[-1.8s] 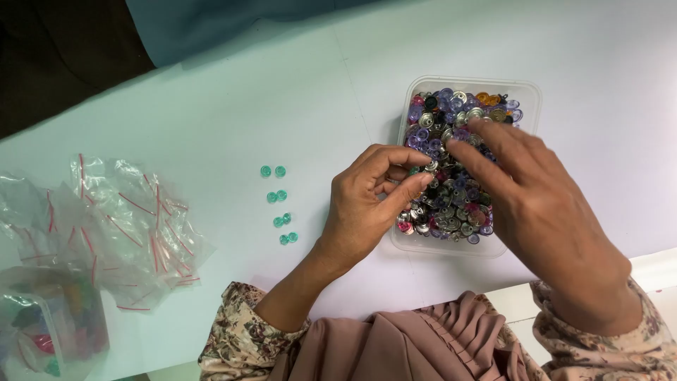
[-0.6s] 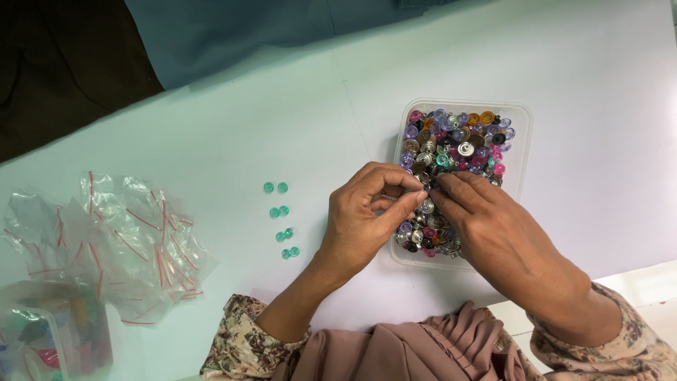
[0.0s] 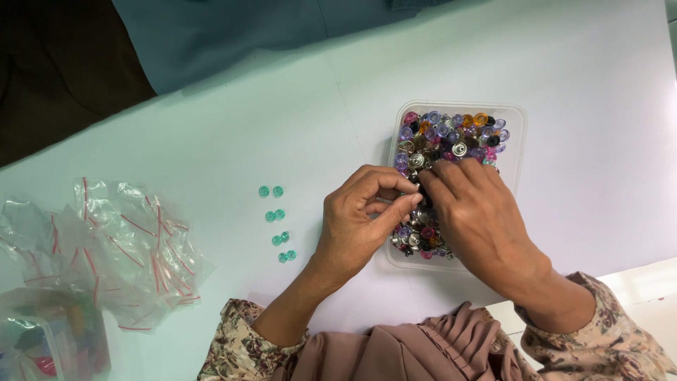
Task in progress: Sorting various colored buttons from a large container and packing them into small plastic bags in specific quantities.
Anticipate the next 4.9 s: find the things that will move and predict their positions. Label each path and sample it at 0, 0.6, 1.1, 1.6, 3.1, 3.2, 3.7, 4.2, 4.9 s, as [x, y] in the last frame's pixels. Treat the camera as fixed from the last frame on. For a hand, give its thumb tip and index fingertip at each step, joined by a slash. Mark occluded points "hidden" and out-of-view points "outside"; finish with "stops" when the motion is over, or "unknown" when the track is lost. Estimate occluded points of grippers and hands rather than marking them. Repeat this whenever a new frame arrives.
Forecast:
pair of teal buttons: hidden hidden hidden hidden [274, 283] [273, 283] [269, 286] [249, 308] [249, 308]
left hand: [413, 204]/[411, 190] [410, 201]/[407, 190] [412, 202]/[408, 191] [418, 202]/[415, 191] [279, 284]/[270, 275] [279, 282]/[270, 273] [274, 289]/[263, 278] [153, 280]/[139, 270] [136, 263]/[107, 260]
right hand: [438, 193]/[425, 167] [445, 175]/[426, 143] [492, 214]/[461, 191] [480, 185]/[462, 162] [294, 277]/[279, 276] [292, 278]/[277, 277] [291, 280]/[279, 281] [162, 295]/[143, 301] [117, 257]/[113, 256]

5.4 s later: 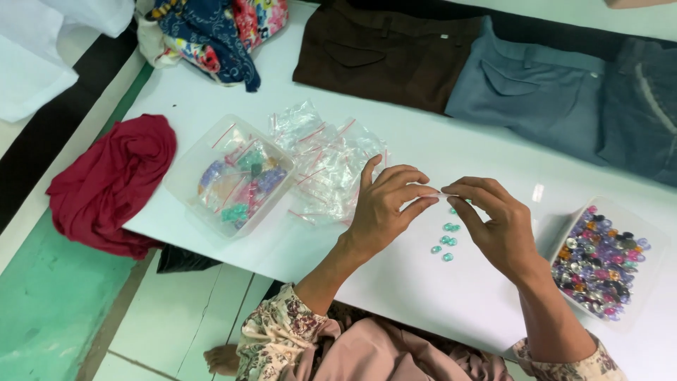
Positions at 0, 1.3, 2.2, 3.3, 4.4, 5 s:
small clear zip bag with red seal: [439, 196] [473, 232] hidden [454, 234] stops
left hand: [436, 200]/[435, 193] [485, 259]/[490, 217] unknown
right hand: [453, 200]/[449, 192] [479, 246]/[479, 244] [466, 257]/[462, 248] [479, 238]/[477, 230] [467, 248]/[465, 244] [474, 241]/[473, 233]

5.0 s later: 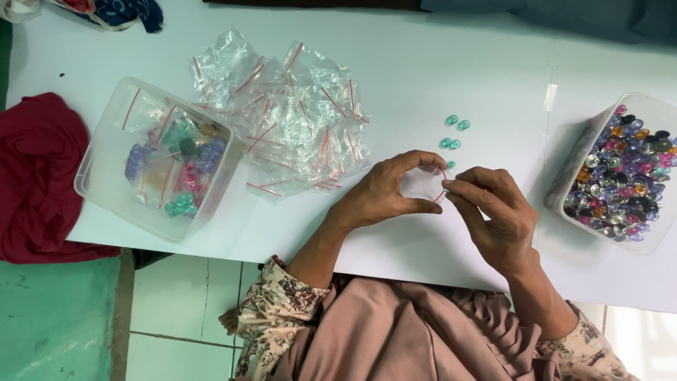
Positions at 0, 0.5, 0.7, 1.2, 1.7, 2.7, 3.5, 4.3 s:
pair of teal buttons: [451, 143] [451, 143] [451, 143] [451, 143] [450, 146] [439, 182] hidden hidden
pair of teal buttons: [449, 165] [452, 173] [454, 176] [457, 184] hidden hidden hidden hidden
small clear zip bag with red seal: [424, 184] [426, 184] [425, 186] [426, 183] [425, 182] [422, 182] [422, 180] [421, 166]
left hand: [441, 214]/[445, 164] [440, 216]/[444, 166] [436, 217]/[442, 167] [440, 212]/[442, 161] [437, 213]/[441, 163] [439, 209]/[441, 160] [437, 210]/[437, 162] [438, 191]/[425, 140]
right hand: [451, 191]/[448, 184] [451, 167]/[442, 158] [450, 166]/[441, 161] [456, 185]/[457, 175] [458, 153]/[454, 138] [439, 186]/[441, 172] [460, 130]/[454, 122] [437, 185]/[455, 133]

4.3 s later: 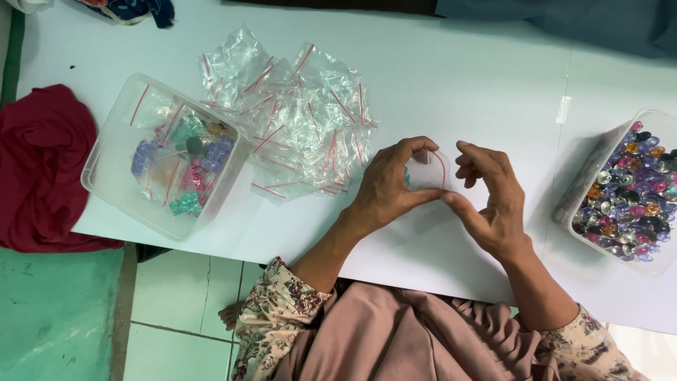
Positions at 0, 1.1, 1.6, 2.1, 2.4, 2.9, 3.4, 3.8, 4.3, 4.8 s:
small clear zip bag with red seal: [426, 171] [433, 187] [432, 186] [402, 168] [337, 173] [127, 156] [150, 141] [150, 141] hidden hidden
left hand: [443, 197]/[431, 146] [429, 187]/[428, 185] [418, 186]/[416, 187] [343, 180]/[348, 177] [171, 188]/[148, 162] [182, 197]/[155, 172] [178, 195]/[169, 182] [142, 215]/[137, 209] [193, 188]/[169, 173] [567, 249]/[614, 224]
right hand: [442, 191]/[462, 140] [449, 182]/[443, 178] [450, 183]/[442, 182] [424, 175]/[424, 169] [336, 176]/[338, 173] [55, 169]/[61, 166] [169, 165]/[158, 157] [396, 167]/[384, 145] [665, 248]/[669, 227] [620, 271]/[631, 231]

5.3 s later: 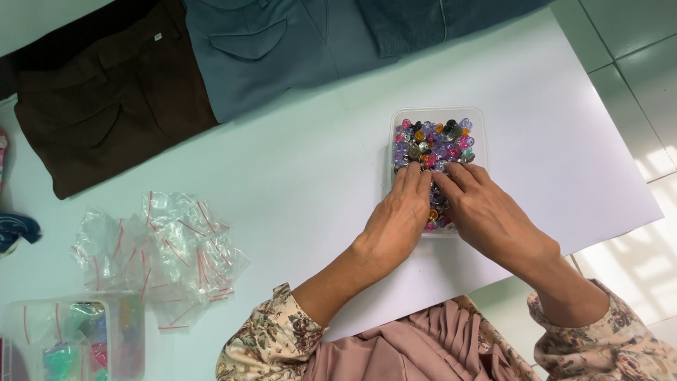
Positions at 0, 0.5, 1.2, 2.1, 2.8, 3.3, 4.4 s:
left hand: [413, 207]/[425, 170] [414, 203]/[420, 169] [413, 220]/[418, 196] [435, 218]/[439, 167] [437, 192]/[445, 167] [424, 195]/[451, 162] [412, 198]/[419, 149]
right hand: [455, 208]/[435, 170] [457, 193]/[438, 164] [470, 229]/[459, 180] [458, 214]/[455, 173] [468, 210]/[457, 170] [476, 205]/[465, 169] [480, 203]/[457, 161]

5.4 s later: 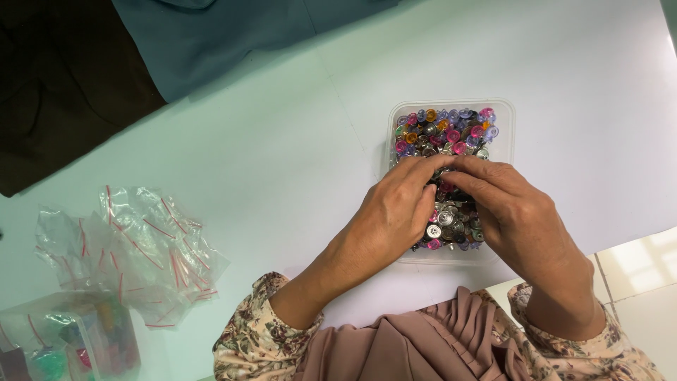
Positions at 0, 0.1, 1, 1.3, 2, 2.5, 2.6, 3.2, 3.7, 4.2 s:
left hand: [427, 192]/[447, 157] [426, 196]/[442, 163] [420, 198]/[451, 159] [419, 192]/[448, 155] [444, 189]/[462, 172] [444, 179]/[467, 162] [445, 190]/[469, 170] [383, 227]/[397, 181] [278, 190]/[272, 168] [269, 185]/[263, 161]
right hand: [475, 198]/[451, 173] [479, 199]/[455, 171] [501, 177]/[484, 141] [501, 177]/[485, 140] [500, 182]/[501, 147] [502, 190]/[498, 156] [499, 194]/[498, 160] [397, 225]/[383, 203] [284, 192]/[261, 181] [283, 184]/[250, 164]

